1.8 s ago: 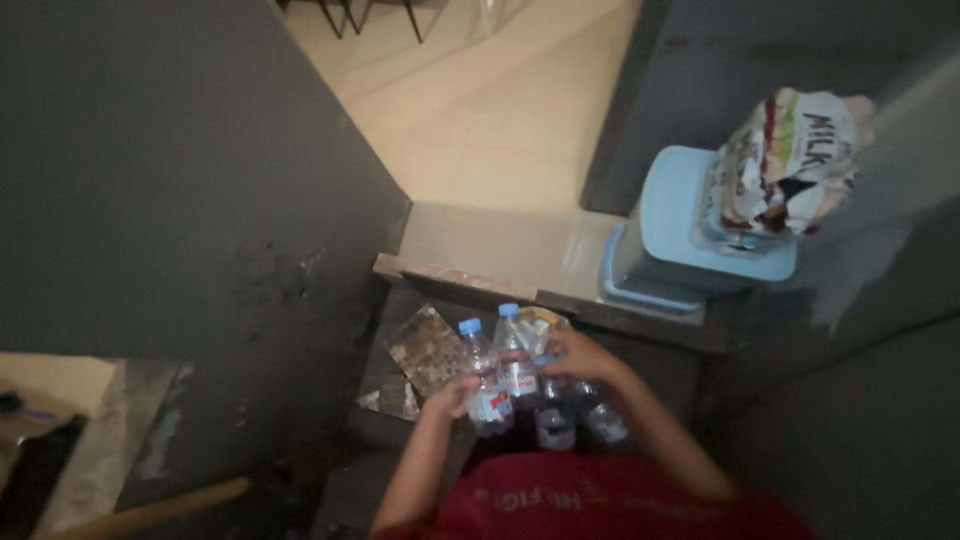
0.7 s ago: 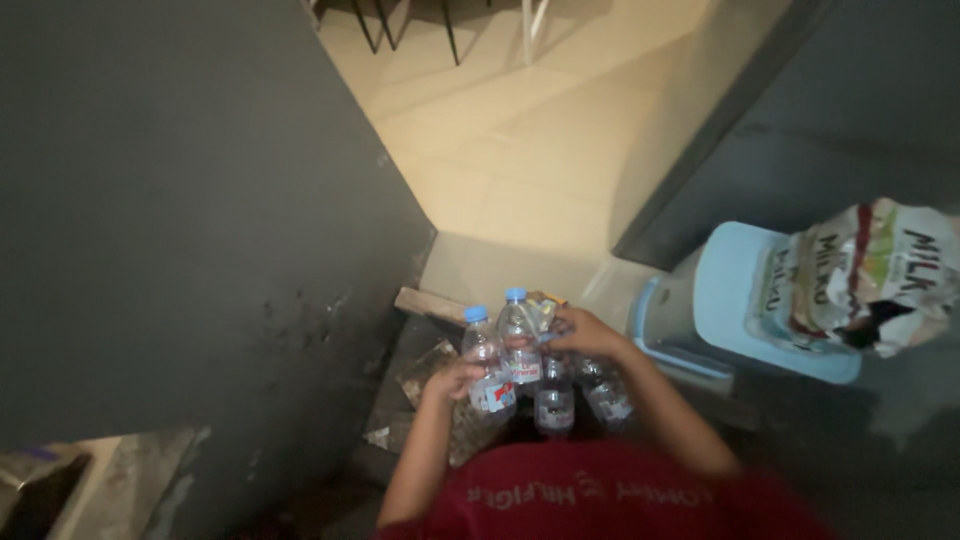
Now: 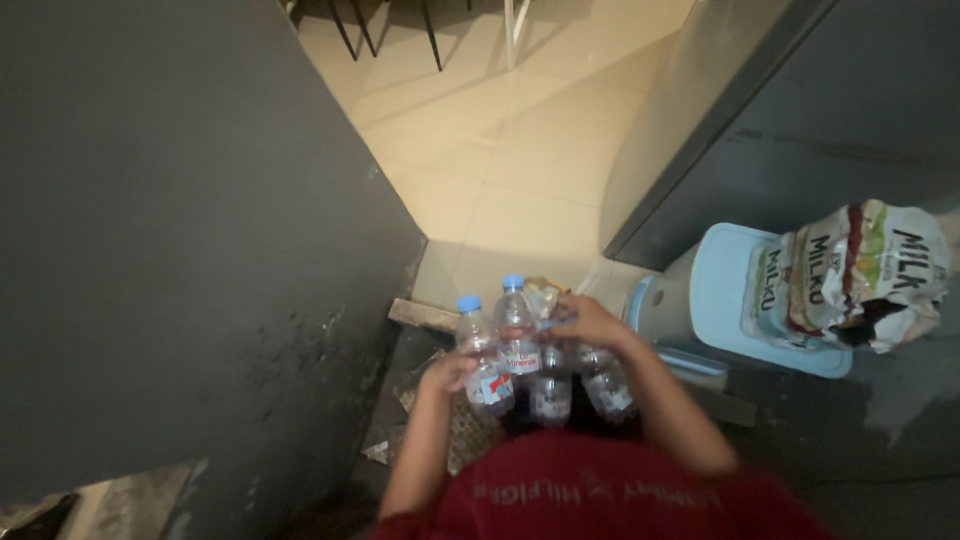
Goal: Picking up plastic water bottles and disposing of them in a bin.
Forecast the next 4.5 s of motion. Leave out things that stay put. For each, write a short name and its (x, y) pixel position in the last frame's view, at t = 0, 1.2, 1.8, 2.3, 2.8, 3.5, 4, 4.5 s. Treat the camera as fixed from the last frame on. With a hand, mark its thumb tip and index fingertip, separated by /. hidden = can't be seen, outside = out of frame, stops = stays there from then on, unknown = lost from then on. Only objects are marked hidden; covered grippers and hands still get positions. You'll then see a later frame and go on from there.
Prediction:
pair of clear blue-capped water bottles, one with a cartoon label: (499, 345) (617, 318) outside outside outside outside (860, 523) (872, 429)
pair of clear blue-capped water bottles: (578, 382) (672, 356) outside outside outside outside outside (868, 454)
round glass ashtray full of butts and wrappers: (540, 301) (644, 295) outside outside outside outside (853, 509) (859, 424)
left hand: (473, 366)/(516, 333) (593, 321)/(628, 318) outside outside outside outside (856, 523)/(860, 523) (870, 428)/(873, 430)
right hand: (548, 333)/(545, 314) (649, 317)/(640, 302) outside outside outside outside (855, 522)/(850, 516) (866, 434)/(858, 429)

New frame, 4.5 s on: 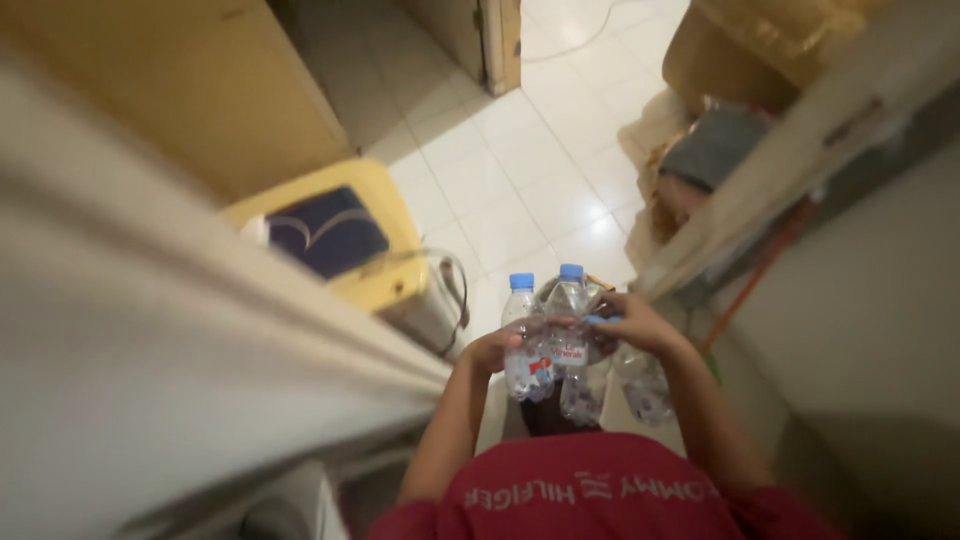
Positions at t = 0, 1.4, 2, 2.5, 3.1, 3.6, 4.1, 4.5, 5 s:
pair of clear blue-capped water bottles, one with a cartoon label: (546, 332) (470, 335) (455, 161) (434, 27) outside outside outside outside outside
pair of clear blue-capped water bottles: (614, 384) (548, 376) (524, 200) (501, 83) outside outside outside outside outside
round glass ashtray full of butts and wrappers: (578, 301) (519, 298) (488, 146) (468, 39) outside outside outside outside hidden
left hand: (513, 341)/(570, 324) (438, 344)/(501, 323) (429, 167)/(477, 155) (412, 28)/(455, 24) outside outside outside outside outside
right hand: (592, 327)/(585, 314) (531, 322)/(527, 303) (503, 160)/(498, 154) (484, 49)/(478, 47) outside outside outside outside outside

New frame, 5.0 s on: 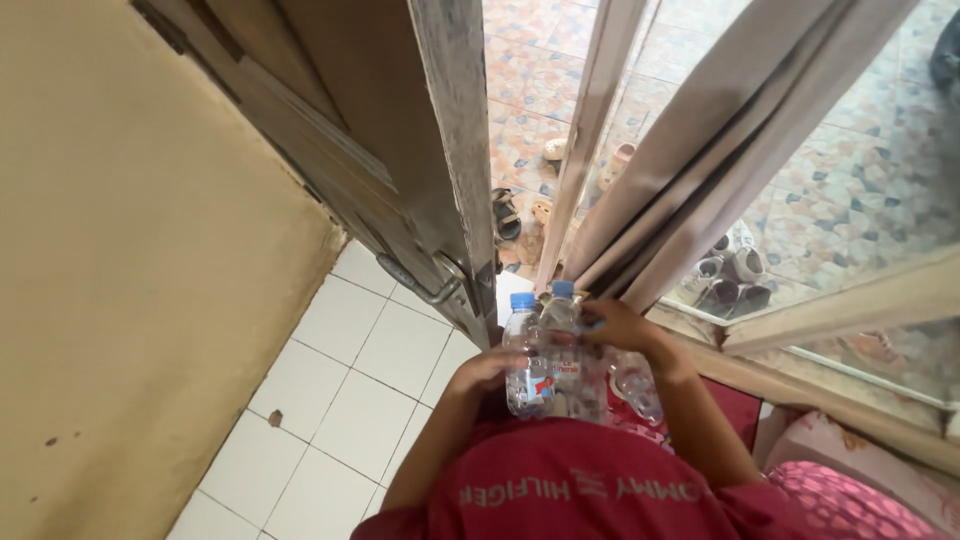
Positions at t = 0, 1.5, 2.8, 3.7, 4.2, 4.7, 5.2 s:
pair of clear blue-capped water bottles, one with a cartoon label: (543, 357) (416, 315) (356, 100) (389, 61) (414, 53) (438, 34) (465, 57)
pair of clear blue-capped water bottles: (615, 384) (498, 328) (410, 163) (421, 136) (435, 137) (452, 128) (467, 146)
round glass ashtray full of butts and wrappers: hidden (440, 279) (407, 106) (444, 84) (467, 87) (490, 82) (509, 104)
left hand: (524, 366)/(566, 339) (393, 326)/(435, 299) (326, 94)/(375, 103) (359, 42)/(407, 73) (387, 33)/(436, 72) (411, 9)/(457, 54) (443, 30)/(483, 77)
right hand: (579, 338)/(576, 322) (452, 297)/(454, 295) (393, 119)/(404, 127) (423, 90)/(437, 100) (449, 95)/(461, 102) (469, 88)/(482, 95) (491, 109)/(504, 115)

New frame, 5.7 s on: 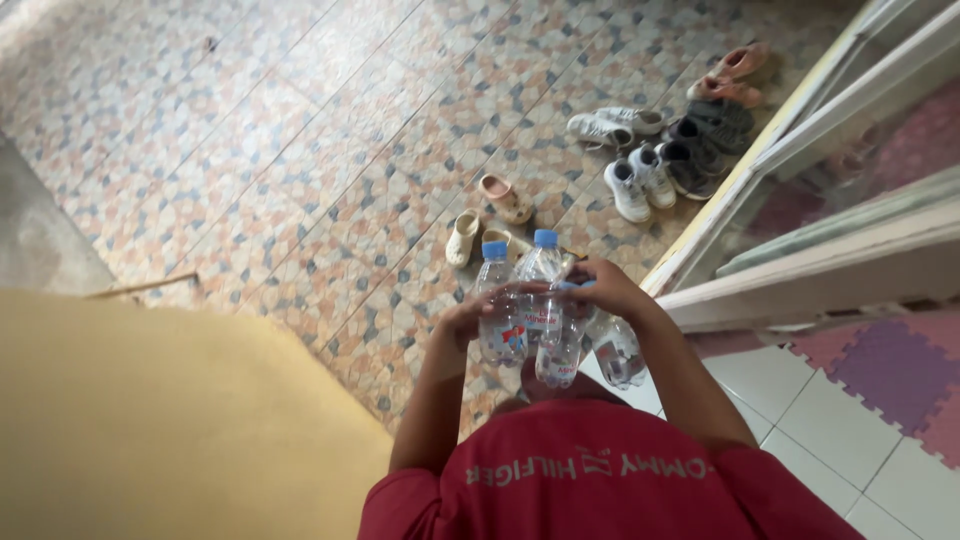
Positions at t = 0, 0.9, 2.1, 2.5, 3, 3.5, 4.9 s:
pair of clear blue-capped water bottles, one with a cartoon label: (519, 300) (527, 248) (267, 230) (81, 421) outside outside outside
pair of clear blue-capped water bottles: (588, 345) (598, 312) (368, 221) (218, 375) outside outside outside
round glass ashtray full of butts and wrappers: (558, 270) (572, 227) (301, 201) (144, 366) outside outside outside
left hand: (489, 312)/(543, 290) (489, 241)/(553, 233) (240, 245)/(278, 203) (41, 453)/(99, 383) outside outside outside
right hand: (562, 296)/(559, 287) (578, 257)/(573, 246) (315, 209)/(316, 209) (154, 366)/(162, 357) outside outside outside

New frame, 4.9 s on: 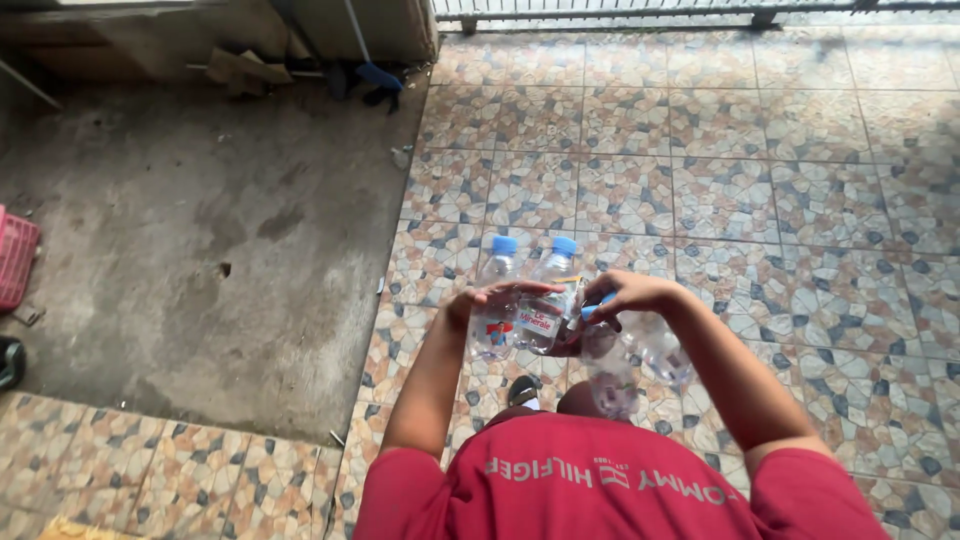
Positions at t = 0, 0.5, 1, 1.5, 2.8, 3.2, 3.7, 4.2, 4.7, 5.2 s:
pair of clear blue-capped water bottles, one with a cartoon label: (521, 300) (552, 242) (542, 233) (528, 218) (420, 8) (384, 9) (350, 53) (344, 102) (357, 139) (367, 174)
pair of clear blue-capped water bottles: (634, 360) (665, 253) (645, 210) (628, 187) (469, 0) outside (383, 51) (374, 106) (380, 115) (367, 148)
round glass ashtray full of butts and wrappers: (569, 315) (601, 270) (590, 236) (569, 213) outside outside (358, 51) (355, 109) (357, 127) (358, 125)
left hand: (478, 304)/(551, 293) (511, 225)/(580, 218) (511, 227)/(557, 222) (498, 206)/(540, 185) outside outside (329, 25)/(334, 28) (333, 83)/(333, 83) (348, 116)/(345, 119) (359, 142)/(351, 162)
right hand: (592, 323)/(583, 318) (624, 241)/(614, 248) (614, 205)/(595, 209) (587, 188)/(569, 193) outside outside (346, 34)/(350, 38) (347, 95)/(347, 99) (358, 112)/(353, 113) (345, 145)/(342, 146)

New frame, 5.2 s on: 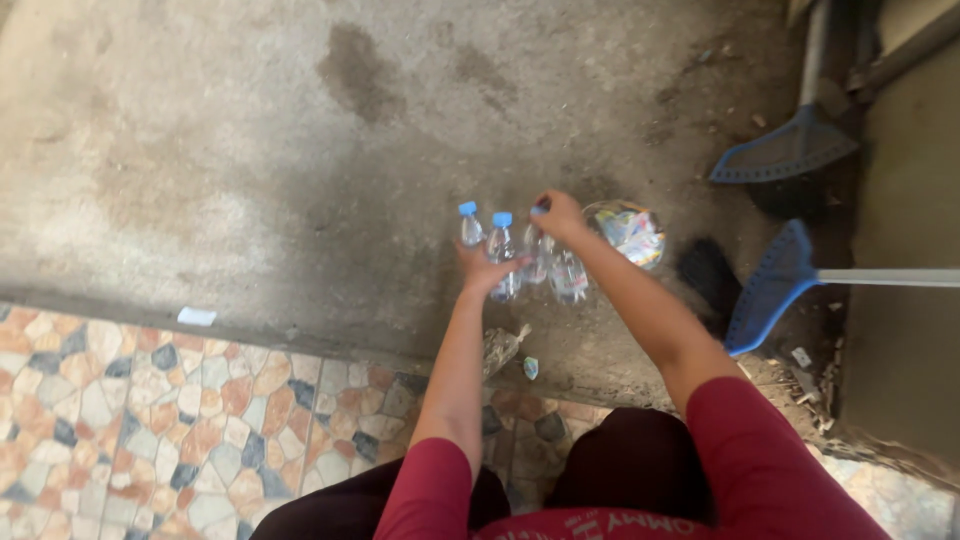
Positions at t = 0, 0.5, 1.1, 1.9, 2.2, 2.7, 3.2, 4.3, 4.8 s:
pair of clear blue-capped water bottles, one with a cartoon label: (490, 256) (483, 260) (466, 271) stops
pair of clear blue-capped water bottles: (552, 260) (532, 231) stops
blue broom with black bristles and white handle: (773, 285) (773, 285) (773, 285) (773, 282) (779, 286) (780, 279) (770, 249) (744, 200) (731, 207)
crumpled grey-brown scrap: (502, 349) (502, 349) (547, 386) (744, 391) (769, 389) (812, 367) (853, 345) (822, 390) (833, 353)
left hand: (528, 260)/(489, 230) (518, 262)/(477, 234) (508, 279)/(482, 252) (780, 383)/(788, 368) (864, 341)/(883, 309) outside outside (921, 170)/(948, 151) (900, 170)/(888, 158)
right hand: (530, 216)/(535, 205) (519, 319)/(511, 316) (573, 406)/(548, 390) (737, 401)/(731, 383) (787, 411)/(778, 386) (893, 283)/(901, 259) (852, 370)/(861, 331) (833, 411)/(825, 392) (853, 379)/(844, 356)

